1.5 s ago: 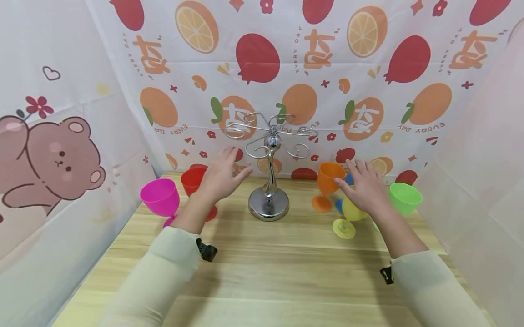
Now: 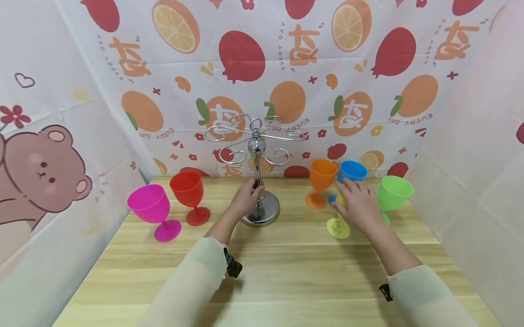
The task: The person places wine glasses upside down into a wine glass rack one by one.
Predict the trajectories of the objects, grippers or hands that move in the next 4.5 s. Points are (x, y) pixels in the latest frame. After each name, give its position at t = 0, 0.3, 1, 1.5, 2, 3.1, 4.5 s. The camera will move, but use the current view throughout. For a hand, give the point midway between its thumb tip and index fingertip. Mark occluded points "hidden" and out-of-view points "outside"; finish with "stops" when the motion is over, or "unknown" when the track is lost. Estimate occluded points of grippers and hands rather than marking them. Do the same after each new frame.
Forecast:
yellow plastic wine glass: (341, 210) (340, 210) (341, 210) (328, 212) (305, 205) (281, 192) (277, 187)
left hand: (249, 187) (247, 189) (247, 189) (234, 189) (235, 199) (272, 195) (269, 192)
right hand: (321, 194) (320, 194) (321, 194) (317, 191) (309, 183) (290, 174) (287, 177)

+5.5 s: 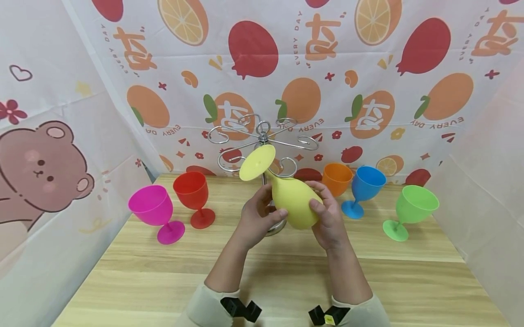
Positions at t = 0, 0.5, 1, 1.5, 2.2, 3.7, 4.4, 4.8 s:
yellow plastic wine glass: (285, 191) (286, 191) (288, 192) (291, 191) (294, 187) (289, 179) (284, 178) (283, 177)
left hand: (272, 196) (270, 195) (269, 194) (267, 193) (264, 191) stops
right hand: (293, 189) (292, 192) (289, 197) (286, 198) (286, 196) (286, 192) stops

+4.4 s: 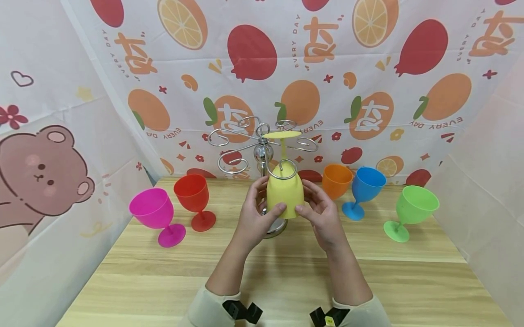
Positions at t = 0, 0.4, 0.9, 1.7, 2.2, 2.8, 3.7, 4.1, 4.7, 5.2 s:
left hand: (264, 189) (264, 190) (264, 191) (265, 196) stops

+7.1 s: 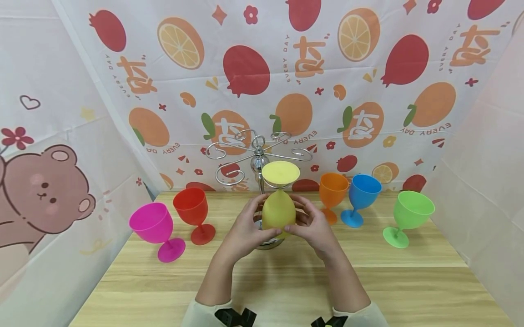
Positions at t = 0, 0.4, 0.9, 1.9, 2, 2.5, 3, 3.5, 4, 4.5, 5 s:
left hand: (263, 213) (262, 213) (262, 212) (262, 212) (262, 212) (262, 211) (255, 206) (233, 188) (243, 181) (250, 186) (249, 188)

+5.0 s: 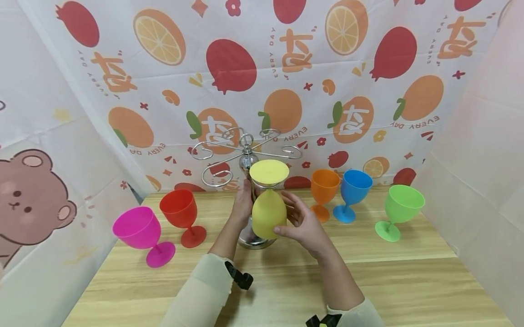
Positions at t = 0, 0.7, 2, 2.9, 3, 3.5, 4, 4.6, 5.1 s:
yellow plastic wine glass: (269, 202) (269, 202) (275, 197) (287, 187) (287, 187) (289, 187) stops
left hand: (238, 188) (239, 188) (238, 190) (237, 191) (238, 192) (241, 194) (245, 201) (248, 207) (250, 212)
right hand: (264, 208) (262, 208) (265, 203) (278, 193) (277, 194) (279, 194) stops

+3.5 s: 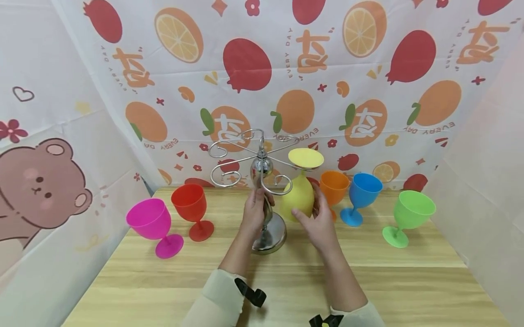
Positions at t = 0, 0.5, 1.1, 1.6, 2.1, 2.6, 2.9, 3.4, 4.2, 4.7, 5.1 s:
green plastic wine glass: (410, 214) (410, 214) (410, 214) (410, 214) (410, 214) (410, 214) (410, 214) (410, 214) (406, 217) (402, 228) (391, 239)
left hand: (251, 192) (254, 199) (257, 205) (258, 210) (259, 211) (258, 212) (258, 212) (258, 214) (257, 215) (257, 215) (255, 210)
right hand: (289, 194) (291, 193) (291, 193) (292, 192) (303, 188) (341, 191) (366, 192) (385, 191) (385, 197) (376, 205) (364, 209)

